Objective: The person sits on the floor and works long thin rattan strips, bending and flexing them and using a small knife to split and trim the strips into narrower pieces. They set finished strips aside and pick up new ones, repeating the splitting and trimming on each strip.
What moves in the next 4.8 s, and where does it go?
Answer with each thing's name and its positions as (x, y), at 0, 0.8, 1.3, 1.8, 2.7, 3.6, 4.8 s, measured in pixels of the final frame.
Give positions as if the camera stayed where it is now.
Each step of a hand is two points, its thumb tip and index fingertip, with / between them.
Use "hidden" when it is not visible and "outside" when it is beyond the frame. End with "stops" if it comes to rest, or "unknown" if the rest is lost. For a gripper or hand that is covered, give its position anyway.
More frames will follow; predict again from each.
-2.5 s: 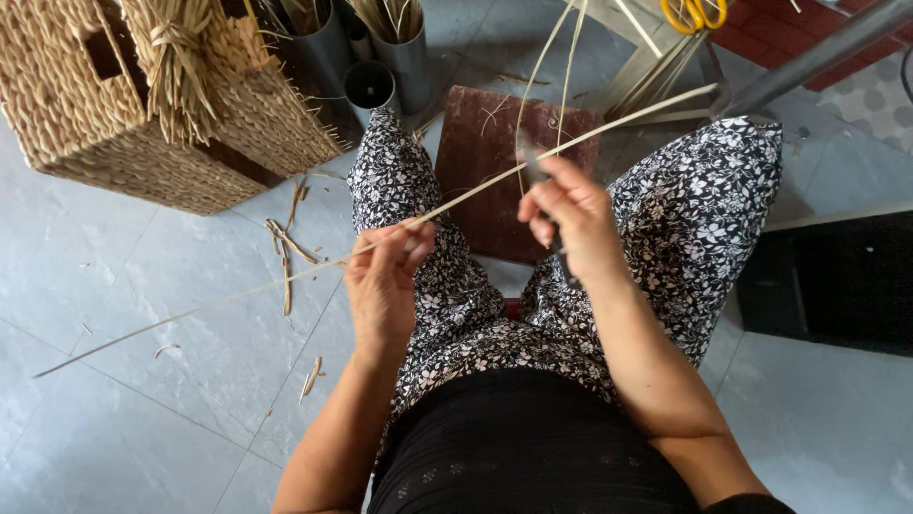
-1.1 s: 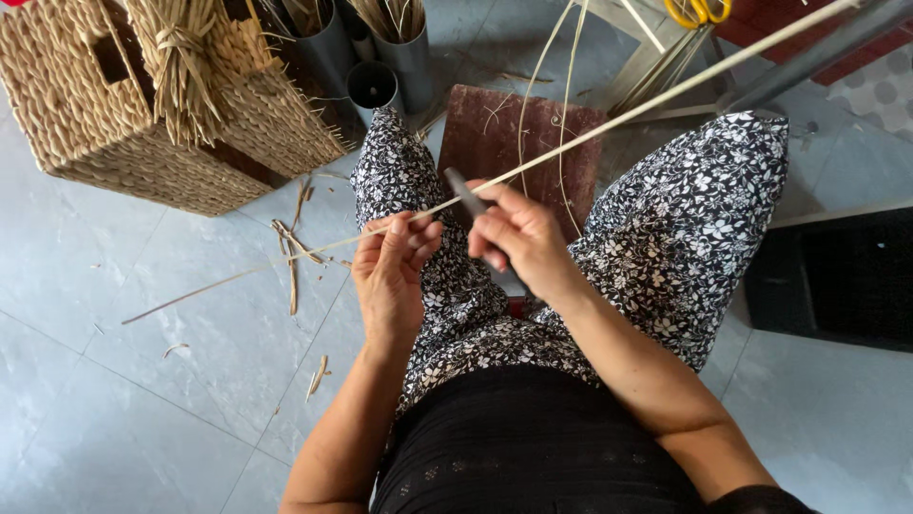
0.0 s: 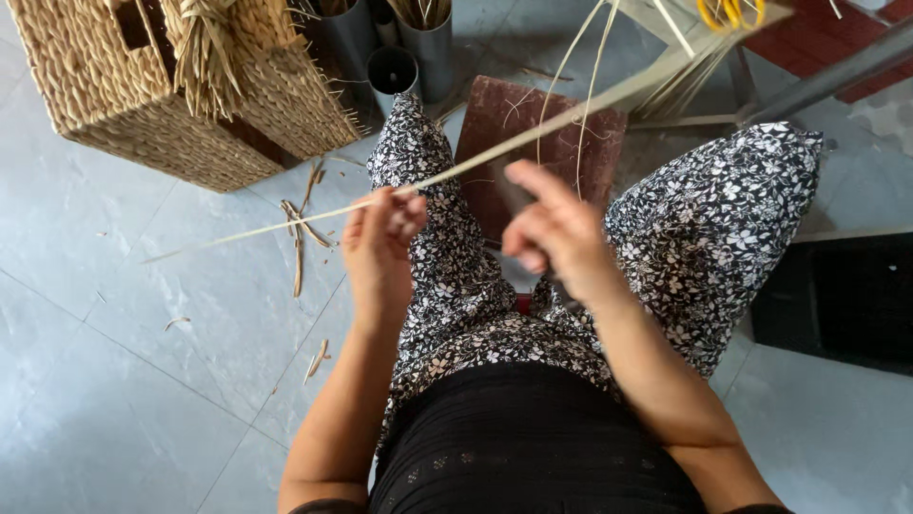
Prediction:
small knife with black handle: (525, 217) (606, 189) (613, 201) (537, 222) hidden (532, 280) (527, 289)
long thin rattan strip: (449, 173) (409, 200) (154, 248) (414, 160) (502, 201) (500, 218) (503, 227)
left hand: (376, 201)/(389, 196) (345, 218)/(355, 215) outside (339, 271)/(361, 240) (491, 218)/(492, 184) (503, 232)/(496, 210) (507, 235)/(501, 217)
right hand: (530, 212)/(520, 170) (608, 163)/(603, 131) (609, 164)/(596, 150) (526, 210)/(509, 177) (477, 247)/(470, 251) (547, 265)/(521, 204) (541, 275)/(515, 220)

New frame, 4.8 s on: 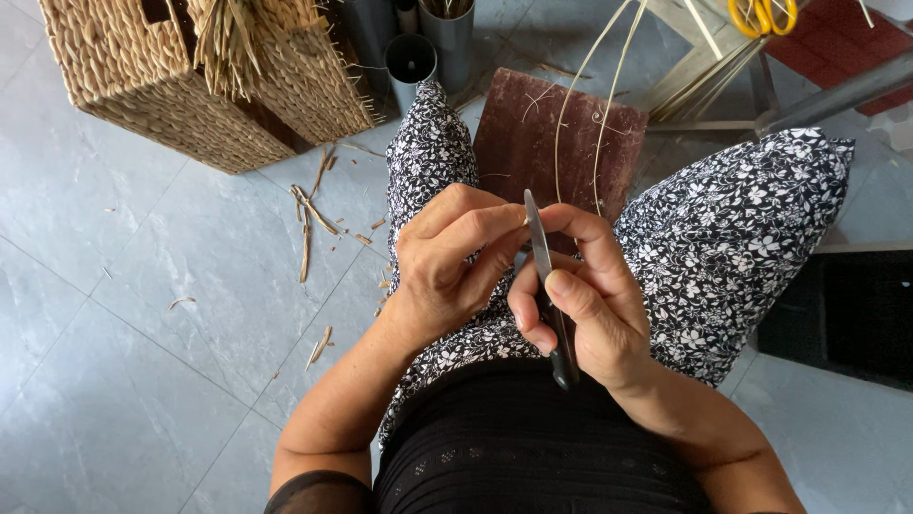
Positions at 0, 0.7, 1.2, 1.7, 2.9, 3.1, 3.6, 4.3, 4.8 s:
small knife with black handle: (546, 286) (546, 287) (546, 287) (546, 284) (543, 276) (541, 270) (545, 269) (588, 240) (559, 258)
long thin rattan strip: (525, 221) (527, 224) (527, 226) (526, 224) (521, 226) (522, 220) (525, 222) (568, 192) (550, 209)
left hand: (528, 230)/(525, 211) (525, 230)/(525, 209) (522, 238)/(526, 209) (523, 226)/(521, 213) (518, 228)/(519, 212) (520, 226)/(521, 208) (522, 232)/(519, 220) (551, 214)/(550, 196) (535, 227)/(533, 214)
right hand: (561, 271)/(537, 215) (563, 275)/(538, 218) (562, 273)/(537, 220) (560, 269)/(535, 220) (553, 255)/(533, 220) (550, 249)/(532, 216) (561, 246)/(535, 213) (602, 211)/(585, 192) (574, 231)/(554, 204)

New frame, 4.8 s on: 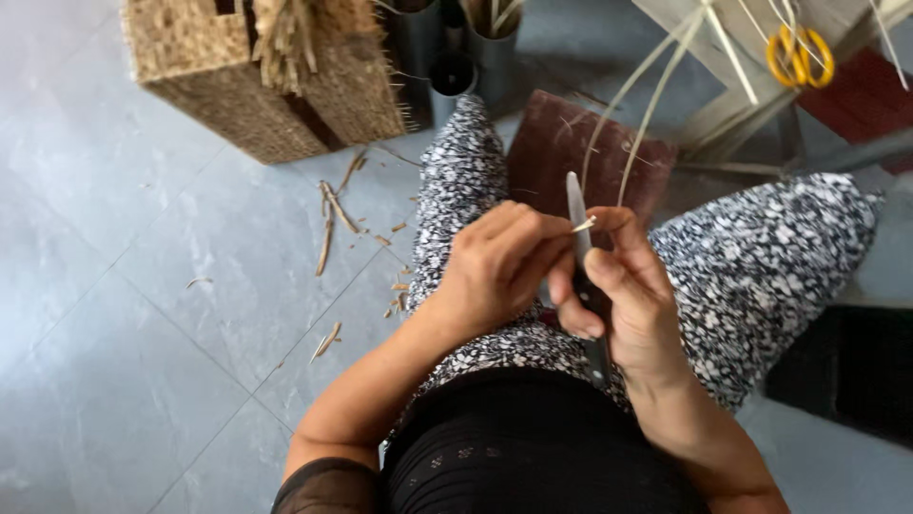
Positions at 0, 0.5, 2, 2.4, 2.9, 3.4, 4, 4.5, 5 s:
small knife with black handle: (585, 276) (585, 277) (540, 277) (535, 286) (581, 249) (576, 262) (579, 285) (569, 288) (563, 290)
long thin rattan strip: (582, 227) (579, 228) (637, 157) (627, 165) (654, 175) (676, 182) (665, 206) (652, 210) (639, 213)
left hand: (565, 242)/(565, 229) (552, 247)/(556, 233) (514, 294)/(525, 307) (507, 295)/(515, 315) (479, 324)/(479, 350) (506, 303)/(526, 309) (535, 292)/(549, 329) (533, 302)/(540, 341) (537, 304)/(540, 346)
right hand: (603, 250)/(586, 223) (601, 253)/(582, 234) (536, 291)/(554, 262) (537, 293)/(530, 247) (575, 251)/(570, 233) (571, 274)/(574, 243) (574, 295)/(565, 264) (569, 298)/(563, 281) (560, 300)/(558, 282)

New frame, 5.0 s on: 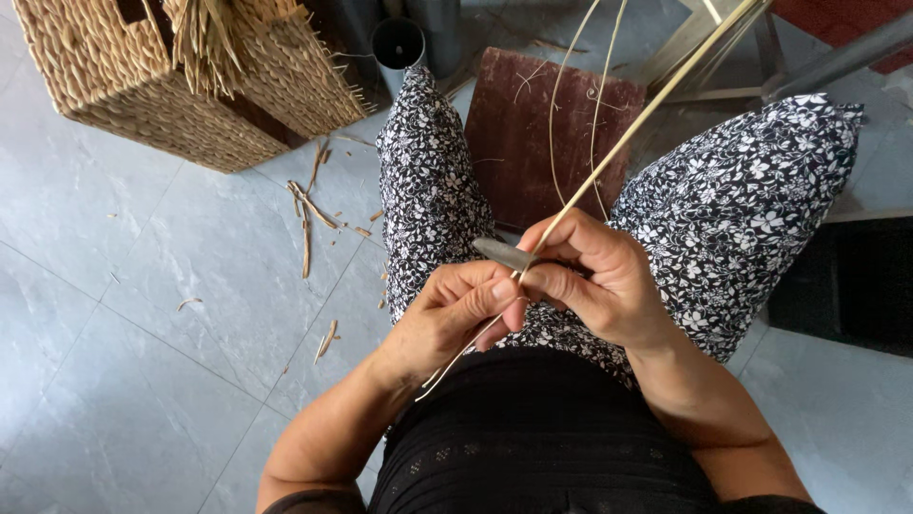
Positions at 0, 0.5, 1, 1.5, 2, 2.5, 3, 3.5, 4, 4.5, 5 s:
small knife with black handle: (534, 263) (576, 224) (552, 236) (568, 215) (566, 219) (534, 235) (620, 177) (567, 205) (571, 188) (578, 183) (566, 182)
long thin rattan strip: (599, 170) (607, 183) (613, 173) (603, 177) (607, 181) (567, 196) (583, 202) (573, 192) (545, 217) (539, 218) (526, 220)
left hand: (507, 283)/(517, 323) (489, 319)/(489, 361) (516, 264)/(533, 290) (479, 299)/(490, 333) (478, 278)/(500, 279) (494, 263)/(504, 297) (465, 303)/(473, 334) (522, 239)/(535, 265) (474, 288)/(484, 317) (488, 259)/(510, 263) (477, 259)/(493, 281)
right hand: (532, 273)/(527, 254) (572, 234)/(565, 220) (547, 250)/(543, 232) (569, 221)/(563, 209) (557, 229)/(553, 214) (534, 246)/(530, 232) (606, 181)/(606, 173) (559, 215)/(558, 202) (585, 186)/(580, 182) (577, 193)/(580, 181) (568, 185)/(568, 177)

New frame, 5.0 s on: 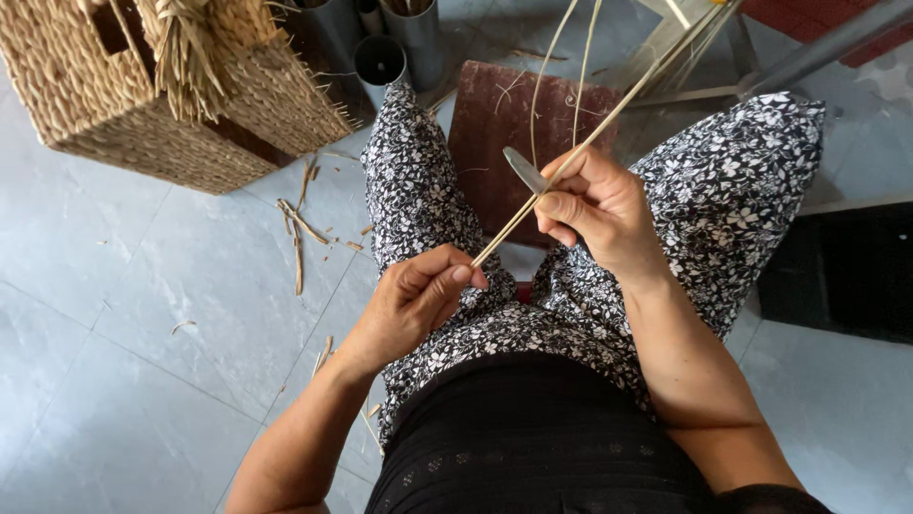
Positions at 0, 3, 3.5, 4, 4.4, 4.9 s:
small knife with black handle: (546, 190) hidden hidden hidden hidden (588, 20)
long thin rattan strip: (509, 228) outside outside outside outside outside
left hand: (464, 269)/(480, 290) outside outside outside outside (495, 104)/(497, 105)

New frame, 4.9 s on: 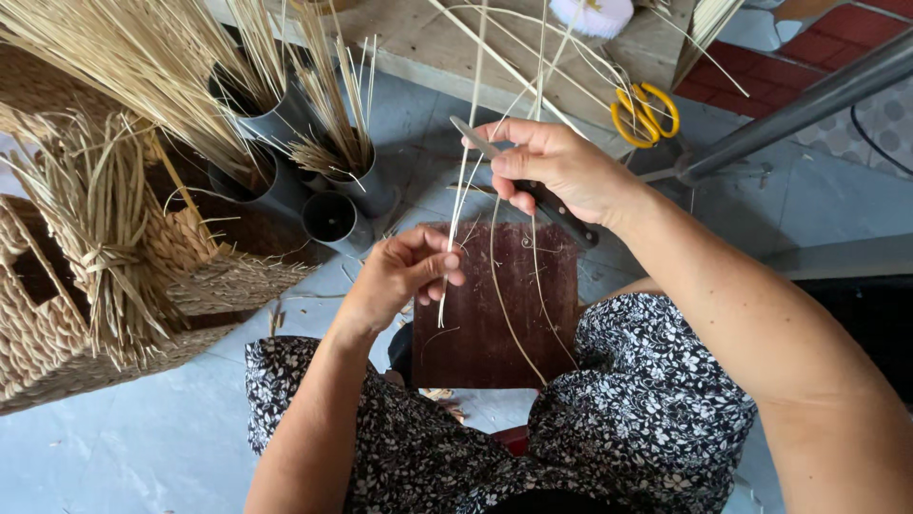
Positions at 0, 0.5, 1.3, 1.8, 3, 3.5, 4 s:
small knife with black handle: (525, 181) (539, 149) (654, 86) (525, 154) (486, 195) (603, 113) (561, 135)
long thin rattan strip: (472, 121) (492, 146) (528, 143) (483, 147) (448, 164) (497, 180) (464, 186)
left hand: (451, 257)/(453, 255) (440, 280)/(438, 285) (383, 308)/(387, 291) (458, 195)/(476, 171) (437, 188)/(458, 189) (464, 231)/(480, 237) (464, 205)/(477, 206)
right hand: (495, 163)/(469, 147) (512, 132)/(496, 109) (639, 43)/(633, 17) (502, 142)/(482, 115) (494, 197)/(467, 158) (573, 71)/(563, 54) (535, 119)/(515, 96)

